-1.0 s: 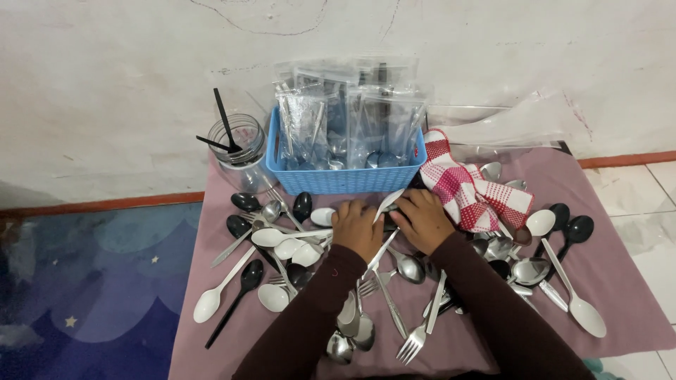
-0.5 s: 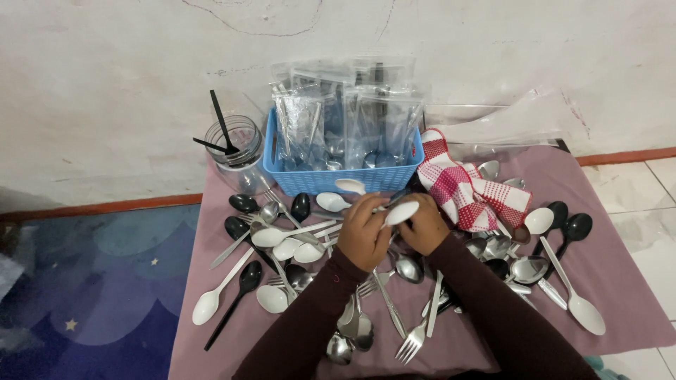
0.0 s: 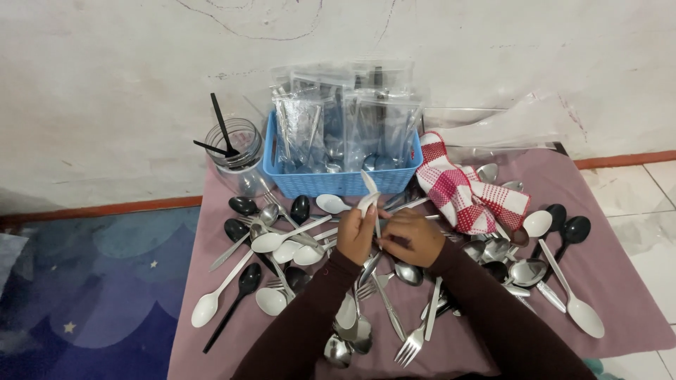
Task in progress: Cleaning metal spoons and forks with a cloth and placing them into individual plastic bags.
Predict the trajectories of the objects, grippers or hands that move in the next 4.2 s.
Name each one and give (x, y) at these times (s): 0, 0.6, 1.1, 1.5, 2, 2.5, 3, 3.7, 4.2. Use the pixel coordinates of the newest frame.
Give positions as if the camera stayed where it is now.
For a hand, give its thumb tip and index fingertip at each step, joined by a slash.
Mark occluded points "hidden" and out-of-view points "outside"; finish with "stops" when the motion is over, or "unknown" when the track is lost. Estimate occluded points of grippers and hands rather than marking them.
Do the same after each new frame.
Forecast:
white plastic spoons: (368, 207) (357, 196) (387, 223) (394, 225) (404, 227) (404, 223) hidden hidden (393, 216)
red and white checkered cloth: (465, 193) (467, 175) (445, 204) (455, 206) (460, 201) (466, 199) (451, 202) (447, 205) (457, 192)
left hand: (371, 210)/(385, 217) (358, 199)/(365, 190) (395, 247)/(391, 236) (398, 249)/(395, 246) (403, 239)/(403, 235) (399, 237)/(402, 226) (393, 229)/(395, 214) (388, 228)/(390, 214) (394, 235)/(394, 222)
right hand: (379, 243)/(385, 242) (476, 177)/(477, 162) (383, 218)/(380, 202) (384, 229)/(375, 212) (407, 199)/(409, 185) (413, 195)/(417, 178) (366, 258)/(358, 214) (358, 281)/(356, 225) (385, 231)/(391, 188)

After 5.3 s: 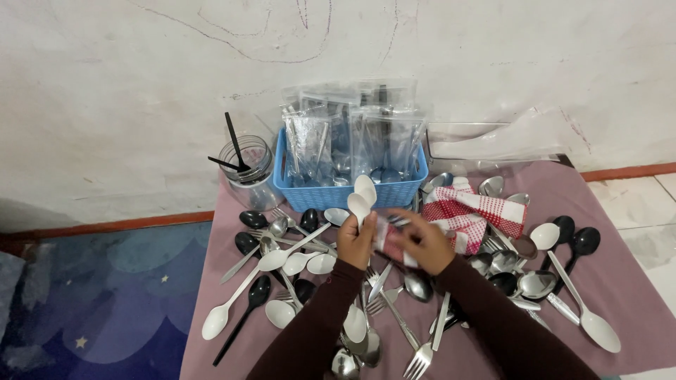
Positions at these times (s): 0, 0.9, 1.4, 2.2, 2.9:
white plastic spoons: (362, 208) (391, 226) (398, 227) (410, 237) (397, 229)
left hand: (373, 212)/(373, 237) (401, 235)/(396, 244) (401, 238)/(402, 234) (409, 245)/(399, 257) (397, 245)/(397, 237)
right hand: (391, 239)/(391, 210) (403, 246)/(385, 208) (409, 249)/(395, 204) (459, 219)/(420, 192) (406, 250)/(414, 197)

